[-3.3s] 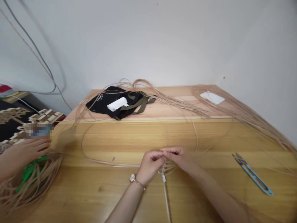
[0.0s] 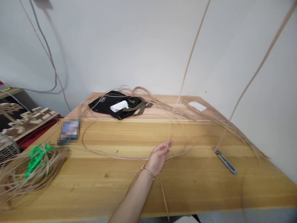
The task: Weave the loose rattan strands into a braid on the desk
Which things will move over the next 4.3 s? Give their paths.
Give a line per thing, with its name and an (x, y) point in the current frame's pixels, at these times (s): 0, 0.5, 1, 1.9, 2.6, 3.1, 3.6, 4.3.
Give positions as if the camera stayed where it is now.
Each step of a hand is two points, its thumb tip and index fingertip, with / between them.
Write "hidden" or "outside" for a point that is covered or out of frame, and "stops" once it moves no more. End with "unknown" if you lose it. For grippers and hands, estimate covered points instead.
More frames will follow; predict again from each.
long loose rattan strand: (182, 87) (180, 91) (167, 91) (159, 153) (168, 159) (170, 164) (170, 166) (169, 168)
left hand: (169, 149)/(168, 150) (170, 167)/(170, 170) (167, 167)/(165, 169) (160, 153)/(160, 157) (171, 161)/(170, 161) (175, 166)/(173, 161) (175, 171)/(171, 164) (176, 171)/(169, 164)

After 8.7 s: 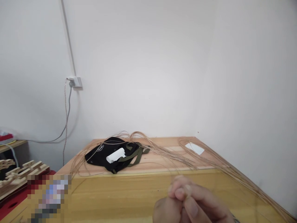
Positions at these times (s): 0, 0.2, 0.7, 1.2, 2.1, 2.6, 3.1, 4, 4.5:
long loose rattan strand: hidden hidden (186, 189) (183, 189) (181, 184) hidden hidden outside outside

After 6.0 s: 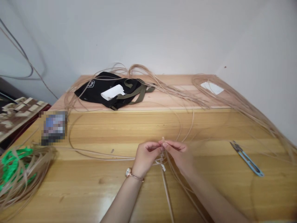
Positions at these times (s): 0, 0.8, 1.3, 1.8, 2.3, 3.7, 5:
long loose rattan strand: (172, 165) (175, 162) (179, 147) (175, 148) (177, 149) (179, 144) (168, 152)
left hand: (165, 148)/(165, 146) (163, 149)/(165, 154) (166, 152)/(169, 155) (165, 151)/(166, 153) (164, 149)/(164, 148) (166, 157)/(164, 147) (165, 154)/(161, 148)
right hand: (164, 144)/(161, 142) (168, 142)/(165, 139) (171, 147)/(170, 153) (171, 149)/(168, 154) (169, 151)/(169, 158) (171, 141)/(166, 140) (165, 153)/(159, 152)

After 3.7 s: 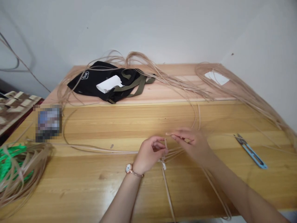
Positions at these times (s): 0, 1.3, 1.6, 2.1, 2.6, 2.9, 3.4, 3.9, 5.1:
long loose rattan strand: (182, 139) (170, 147) (170, 147) (181, 157) (172, 146) (172, 147) (171, 145) (175, 143) (171, 150)
right hand: (174, 135)/(168, 135) (168, 147)/(161, 147) (168, 146)/(161, 146) (169, 143)/(164, 141) (171, 144)/(171, 150) (171, 144)/(173, 151) (172, 144)/(174, 149) (172, 144)/(169, 145) (165, 148)/(165, 150)

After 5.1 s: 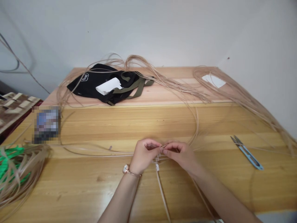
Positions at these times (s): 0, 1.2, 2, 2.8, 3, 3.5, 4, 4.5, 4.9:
long loose rattan strand: (169, 151) (181, 156) (169, 148) (170, 150) (169, 152) (174, 156) (173, 155) (168, 150) (168, 151)
right hand: (163, 150)/(163, 151) (204, 93)/(195, 86) (168, 150)/(162, 147) (167, 152)/(163, 150) (169, 155)/(165, 151) (167, 147)/(166, 147) (168, 142)/(162, 134) (169, 150)/(165, 152) (169, 151)/(167, 153)

